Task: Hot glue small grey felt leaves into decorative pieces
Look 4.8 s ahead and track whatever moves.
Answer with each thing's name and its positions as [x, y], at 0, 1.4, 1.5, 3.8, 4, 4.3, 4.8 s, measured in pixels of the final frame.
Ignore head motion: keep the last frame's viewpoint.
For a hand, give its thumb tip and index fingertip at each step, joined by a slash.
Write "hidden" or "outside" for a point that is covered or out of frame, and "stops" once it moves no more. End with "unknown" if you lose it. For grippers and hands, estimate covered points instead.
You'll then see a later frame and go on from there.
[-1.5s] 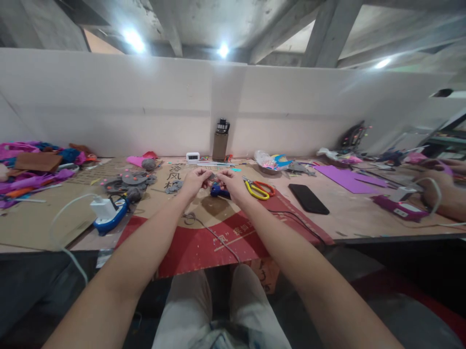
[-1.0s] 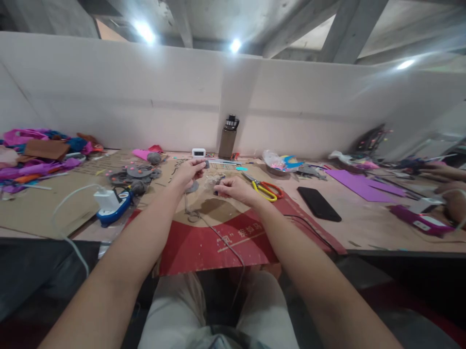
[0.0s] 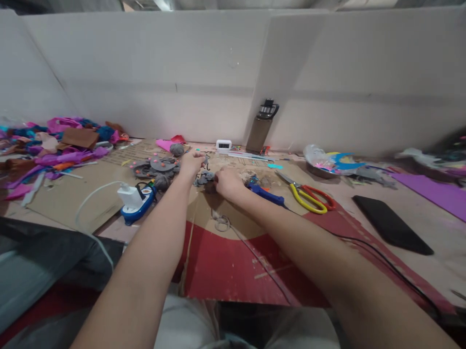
long grey cord: [226, 223] [227, 222] [227, 222] [226, 220] [230, 221] [233, 223] [236, 225]
left hand: [206, 159]/[206, 157] [250, 166]/[247, 171] [243, 161]/[242, 166] [197, 132]/[196, 140] [222, 139]/[219, 144] [264, 159]/[258, 169] [270, 168]/[265, 173]
right hand: [216, 182]/[215, 184] [260, 152]/[260, 151] [265, 154]/[265, 152] [249, 203]/[253, 210] [249, 185]/[256, 190] [255, 165]/[255, 157] [272, 154]/[270, 159]

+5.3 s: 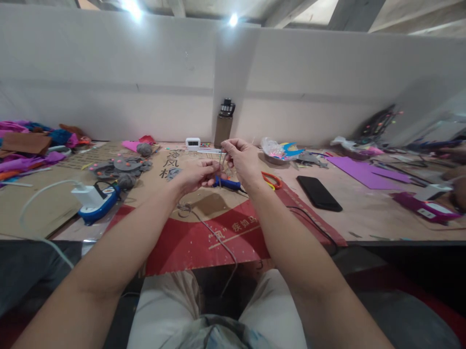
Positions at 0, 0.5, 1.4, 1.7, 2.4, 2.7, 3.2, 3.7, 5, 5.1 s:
left hand: [222, 164]/[219, 171] [218, 164]/[216, 170] [210, 143]/[215, 152] [211, 145]/[222, 160] [218, 155]/[221, 162] [218, 155]/[219, 162] [193, 138]/[197, 142] [195, 139]/[199, 144] [180, 139]/[184, 138] [181, 139]/[184, 139]
right hand: [223, 141]/[223, 146] [229, 140]/[230, 146] [213, 148]/[214, 153] [212, 150]/[213, 155] [216, 148]/[217, 149] [216, 143]/[213, 146] [197, 161]/[192, 166] [194, 173]/[196, 179] [195, 177]/[196, 184] [195, 179]/[196, 185]

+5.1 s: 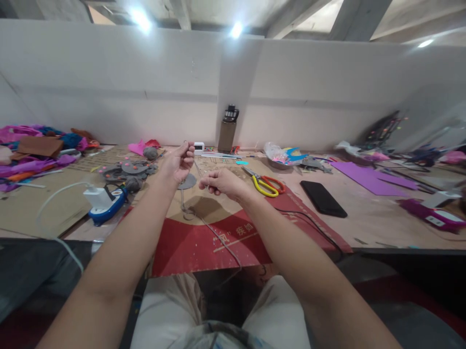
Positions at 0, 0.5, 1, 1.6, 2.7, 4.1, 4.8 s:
scissors with red and yellow handles: [265, 183] [265, 183] [265, 183] [265, 183] [265, 183] hidden [226, 183]
left hand: [188, 144]/[191, 143] [185, 143]/[188, 143] [178, 140]/[181, 142] [177, 142]/[179, 144] [220, 159]/[218, 161] [204, 153]/[202, 157] [202, 155]/[199, 157]
right hand: [201, 182]/[202, 188] [200, 184]/[202, 192] [201, 183]/[202, 191] [202, 197]/[207, 202] [221, 153]/[222, 158] unknown

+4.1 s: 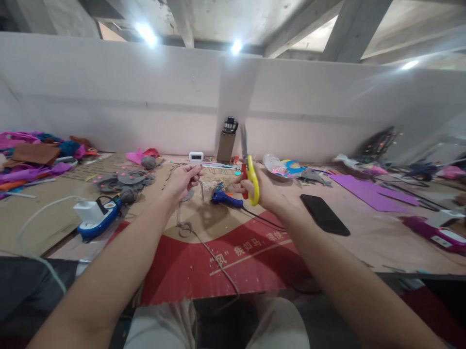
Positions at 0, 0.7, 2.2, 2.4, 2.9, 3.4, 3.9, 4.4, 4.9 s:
scissors with red and yellow handles: hidden [226, 201] [247, 188] [250, 194] [265, 203] stops
long grey cord: [191, 229] [188, 230] [190, 229] [191, 230] [190, 229] [200, 236] [208, 240] [210, 239] [219, 238]
left hand: [204, 166]/[201, 171] [201, 168]/[199, 170] [200, 165]/[198, 170] [198, 164]/[195, 168] [175, 148]/[175, 150] [181, 153]/[179, 158] [209, 176]/[206, 178] [203, 163]/[200, 166] [160, 159]/[157, 159]

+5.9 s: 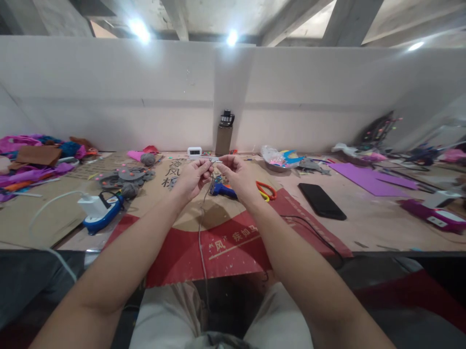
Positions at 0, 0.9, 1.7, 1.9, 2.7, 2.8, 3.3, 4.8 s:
long grey cord: [200, 229] [200, 231] [200, 232] [200, 232] [219, 226] [217, 226] [223, 226] [231, 222]
left hand: [213, 161]/[210, 166] [220, 166]/[218, 175] [213, 164]/[213, 165] [216, 166]/[216, 166] [189, 155]/[186, 154] [187, 155]/[185, 154] [193, 162]/[191, 161] [213, 167]/[215, 169]
right hand: [218, 164]/[220, 160] [219, 166]/[223, 167] [214, 162]/[207, 165] [209, 164]/[208, 171] [211, 173]/[211, 180] [211, 174]/[211, 180] [213, 174]/[214, 181] [221, 164]/[221, 172]

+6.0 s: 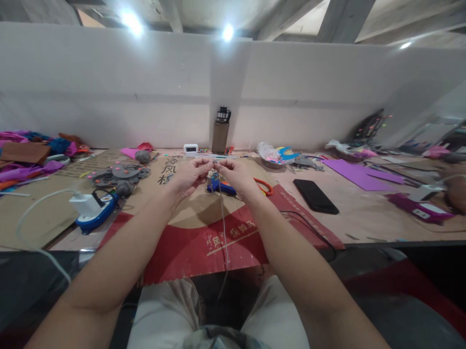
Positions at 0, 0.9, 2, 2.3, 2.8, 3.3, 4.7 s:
scissors with red and yellow handles: [262, 187] [262, 187] [262, 187] [262, 187] [242, 186] [231, 177] [208, 188]
long grey cord: [223, 218] [217, 220] [215, 220] [213, 219] [214, 221] [210, 216] [210, 242]
left hand: [217, 164]/[214, 167] [214, 161]/[212, 163] [216, 160]/[212, 167] [206, 155]/[202, 161] [199, 153]/[196, 158] stops
right hand: [214, 165]/[216, 170] [214, 163]/[213, 165] [217, 163]/[220, 167] [229, 159]/[229, 161] [248, 189]/[253, 186] [228, 187]/[225, 172] [216, 194]/[203, 185]

